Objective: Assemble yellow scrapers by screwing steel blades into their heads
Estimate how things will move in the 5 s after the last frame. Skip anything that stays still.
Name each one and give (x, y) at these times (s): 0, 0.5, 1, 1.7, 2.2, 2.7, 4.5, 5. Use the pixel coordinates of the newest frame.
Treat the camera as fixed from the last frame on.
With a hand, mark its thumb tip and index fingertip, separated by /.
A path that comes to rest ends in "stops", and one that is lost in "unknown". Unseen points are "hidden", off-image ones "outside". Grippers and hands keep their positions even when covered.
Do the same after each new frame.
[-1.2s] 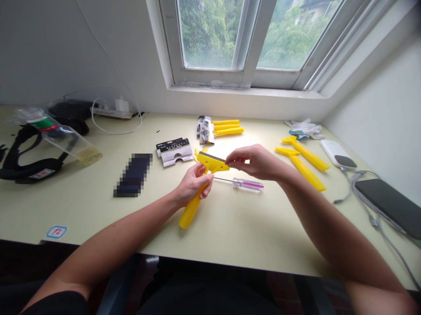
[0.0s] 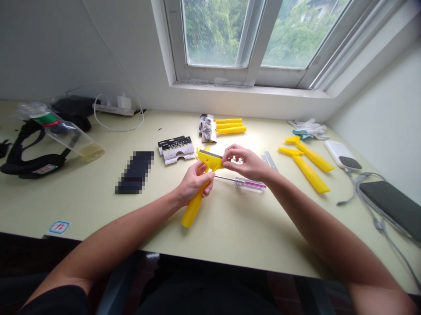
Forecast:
yellow scraper with steel blade: (201, 188) (201, 189) (200, 189) (196, 183) stops
screwdriver with clear purple handle: (240, 183) (240, 183) (240, 183) (244, 182) (288, 143) (282, 145) hidden (263, 142)
left hand: (220, 173)/(217, 165) (222, 175)/(219, 167) (220, 174)/(218, 166) (211, 164)/(207, 158) (211, 165)/(205, 160) (212, 167)/(207, 160) (206, 164)/(201, 159) (207, 163)/(201, 159)
right hand: (224, 164)/(225, 164) (224, 166)/(225, 159) (223, 167)/(223, 159) (258, 187)/(257, 181) (304, 144)/(298, 136) (292, 150)/(288, 140) unknown

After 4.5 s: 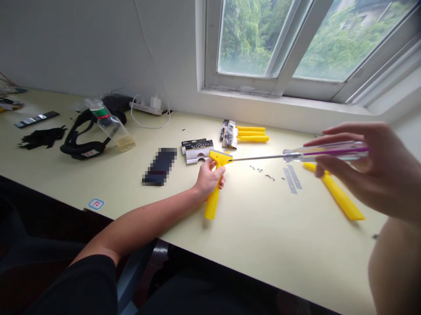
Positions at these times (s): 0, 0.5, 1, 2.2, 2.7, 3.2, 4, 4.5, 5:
yellow scraper with steel blade: (215, 184) (215, 184) (215, 184) (216, 184) (217, 184) (217, 183) (218, 185) (219, 183) (231, 191)
screwdriver with clear purple handle: hidden (297, 154) (295, 151) (296, 152) (297, 152) (298, 152) (304, 154) (316, 148) (267, 184)
left hand: (229, 168)/(223, 162) (230, 167)/(224, 162) (229, 168)/(224, 163) (231, 167)/(225, 162) (232, 168)/(226, 163) (231, 168)/(225, 163) (231, 168)/(225, 163) (231, 165)/(225, 163) (241, 176)/(244, 167)

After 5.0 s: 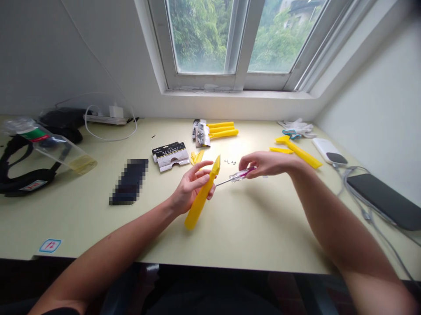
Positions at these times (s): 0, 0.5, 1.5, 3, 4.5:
screwdriver with clear purple handle: (234, 178) (218, 186) stops
left hand: (209, 176)/(212, 166) (217, 182)/(217, 173) (210, 172)/(210, 172) (210, 170)/(209, 170) (208, 168)/(206, 171)
right hand: (248, 178)/(243, 173) (229, 159)/(229, 161) (216, 173)/(219, 175) (213, 172)/(211, 164) (216, 170)/(217, 161)

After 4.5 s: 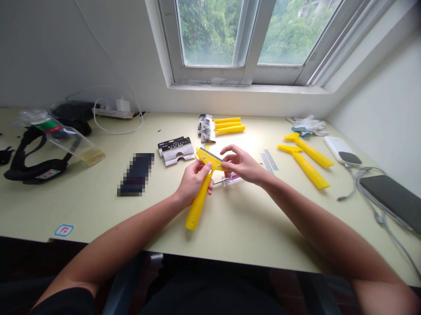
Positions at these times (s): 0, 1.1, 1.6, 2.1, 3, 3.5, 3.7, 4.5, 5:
yellow scraper with steel blade: (203, 188) (204, 177) (206, 179) (208, 185) (200, 176) stops
screwdriver with clear purple handle: (223, 181) (223, 181) (223, 181) (223, 181) (228, 182) (274, 141) (275, 131) (262, 142) (264, 136)
left hand: (214, 163)/(211, 166) (215, 163)/(211, 151) (215, 166)/(213, 154) (219, 169)/(217, 158) (208, 160)/(204, 150) stops
right hand: (222, 166)/(223, 157) (246, 157)/(242, 159) (246, 154)/(244, 156) (225, 157)/(224, 160) (244, 184)/(241, 179) (293, 130)/(300, 124) (294, 123)/(305, 113) (280, 149)/(287, 134) (278, 130)/(285, 107)

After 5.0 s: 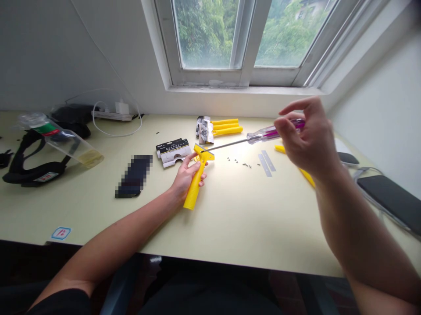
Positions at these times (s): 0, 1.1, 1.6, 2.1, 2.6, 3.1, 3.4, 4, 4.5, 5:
screwdriver with clear purple handle: (257, 137) (253, 139) (253, 136) (252, 137) (248, 137) (253, 136) (253, 138) (255, 137) (279, 136) (223, 178)
right hand: (271, 132)/(278, 108) (269, 141)/(271, 116) (271, 137)/(274, 112) (268, 141)/(269, 112) (262, 139)/(266, 117) (266, 141)/(274, 105) (266, 140)/(270, 113) (267, 137)/(272, 115) (292, 127)/(297, 122) (234, 182)/(231, 177)

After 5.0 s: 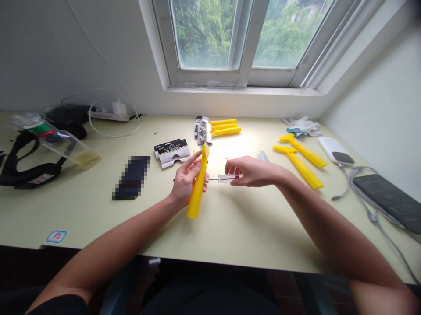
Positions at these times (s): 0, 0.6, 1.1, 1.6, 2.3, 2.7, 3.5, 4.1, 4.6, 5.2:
yellow scraper with steel blade: (199, 182) (200, 182) (199, 183) (203, 185) (193, 178) (195, 176) (201, 179) (190, 170) (165, 151) (176, 153)
black and white cardboard sleeve: (172, 151) (172, 151) (172, 151) (172, 151) (172, 151) (171, 149) (236, 123) (230, 133) (195, 178) (190, 172)
left hand: (203, 164)/(202, 149) (211, 170)/(204, 159) (213, 173)/(203, 166) (209, 169)/(205, 164) (196, 161)/(197, 158) (199, 162)/(199, 157) (207, 164)/(203, 159) (190, 154)/(188, 151) (161, 141)/(155, 139) (176, 145)/(171, 143)
right hand: (233, 183)/(230, 177) (244, 160)/(241, 162) (243, 160)/(240, 161) (281, 147)/(277, 146) (199, 149)/(191, 139) (183, 153)/(179, 145) (240, 126)/(242, 127) (238, 135)/(238, 134) (205, 171)/(207, 171) (200, 167)/(204, 163)

